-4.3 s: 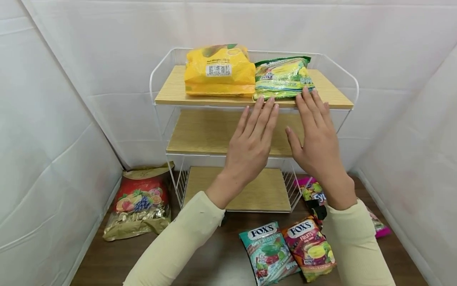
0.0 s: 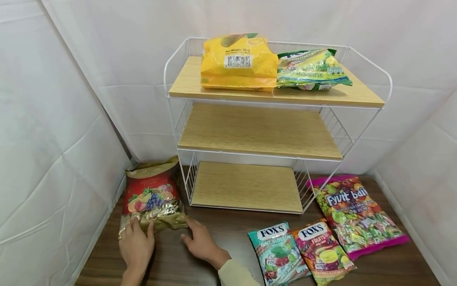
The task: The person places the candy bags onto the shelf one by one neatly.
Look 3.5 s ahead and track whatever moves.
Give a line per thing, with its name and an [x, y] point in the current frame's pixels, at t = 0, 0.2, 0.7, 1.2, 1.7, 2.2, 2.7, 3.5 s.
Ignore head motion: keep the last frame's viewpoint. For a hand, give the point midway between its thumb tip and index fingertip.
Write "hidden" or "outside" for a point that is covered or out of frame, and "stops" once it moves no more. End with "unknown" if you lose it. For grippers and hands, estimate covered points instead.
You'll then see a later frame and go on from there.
red and gold fruit candy bag: [152, 198] [152, 198] [153, 200] [156, 203] [156, 213] [160, 220] [165, 225] [178, 233]
left hand: [149, 218] [147, 219] [144, 223] [153, 231] [163, 241] [173, 248] [190, 253] [209, 258]
right hand: [187, 221] [189, 219] [186, 220] [192, 221] [199, 222] [205, 220] [212, 219] [222, 217]

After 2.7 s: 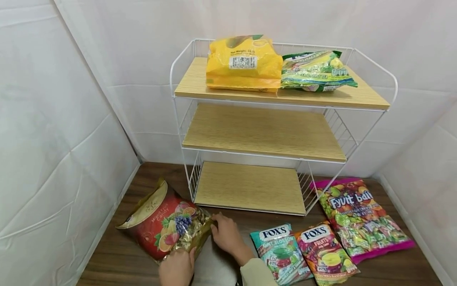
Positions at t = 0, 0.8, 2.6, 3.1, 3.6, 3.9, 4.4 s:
red and gold fruit candy bag: [169, 223] [181, 231] [196, 240] [197, 240] [196, 239] stops
left hand: [192, 251] [210, 257] unknown
right hand: [214, 218] [224, 216] [219, 209] [209, 208] [206, 211] stops

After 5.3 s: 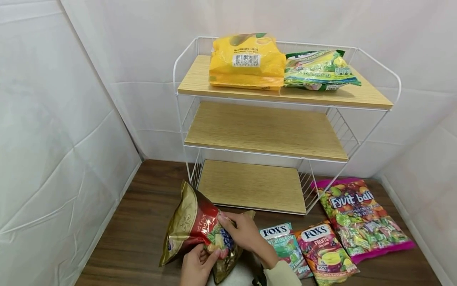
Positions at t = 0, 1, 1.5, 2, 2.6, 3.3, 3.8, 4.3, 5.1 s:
red and gold fruit candy bag: [206, 230] [222, 219] [224, 216] [225, 216] [223, 206] [224, 191] [225, 179] [227, 163] [231, 153]
left hand: [220, 246] [236, 233] [236, 233] [236, 238] [230, 230] [225, 212] [223, 202] [219, 182] [224, 161]
right hand: [222, 212] [242, 208] [245, 208] [249, 209] [249, 209] [254, 197] [256, 193] [257, 186] [262, 176]

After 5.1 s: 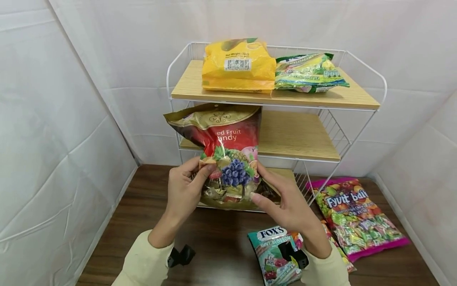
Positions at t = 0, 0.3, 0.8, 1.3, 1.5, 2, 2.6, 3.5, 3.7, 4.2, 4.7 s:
red and gold fruit candy bag: [226, 155] [233, 153] [226, 144] [221, 142] [220, 140] [218, 138] [220, 134] [224, 126] stops
left hand: [218, 164] [223, 158] [213, 142] [205, 145] [202, 137] [201, 143] [225, 168] [227, 141] [225, 136] stops
right hand: [256, 177] [260, 175] [249, 169] [241, 168] [239, 163] [238, 155] [240, 147] [245, 130] [245, 128] [246, 133] [238, 155]

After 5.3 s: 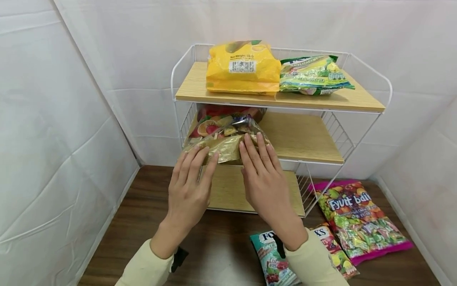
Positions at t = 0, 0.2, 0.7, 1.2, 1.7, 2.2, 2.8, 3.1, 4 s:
left hand: [216, 159] [217, 157] [220, 147] [220, 144] [221, 141] [222, 140] [220, 148] [220, 155] [222, 166]
right hand: [244, 156] [245, 151] [249, 142] [249, 139] [252, 137] [253, 138] [256, 153] [255, 159] [260, 170]

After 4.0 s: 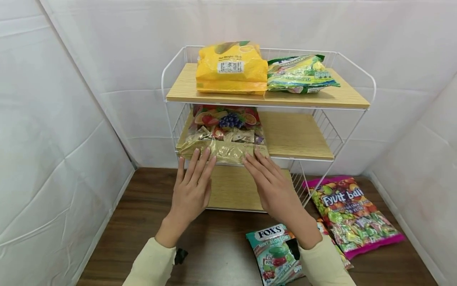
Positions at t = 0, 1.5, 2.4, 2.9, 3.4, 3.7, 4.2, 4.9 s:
teal Fox's mint candy bag: [275, 256] [275, 256] [274, 254] [272, 253] [269, 248] [269, 247] [274, 245] [286, 229]
left hand: [214, 165] [241, 224] [257, 256] [262, 253] [264, 248] [266, 247] [272, 249] [278, 237]
right hand: [252, 168] [282, 228] [289, 247] [284, 249] [279, 247] [277, 246] [281, 245] [292, 234]

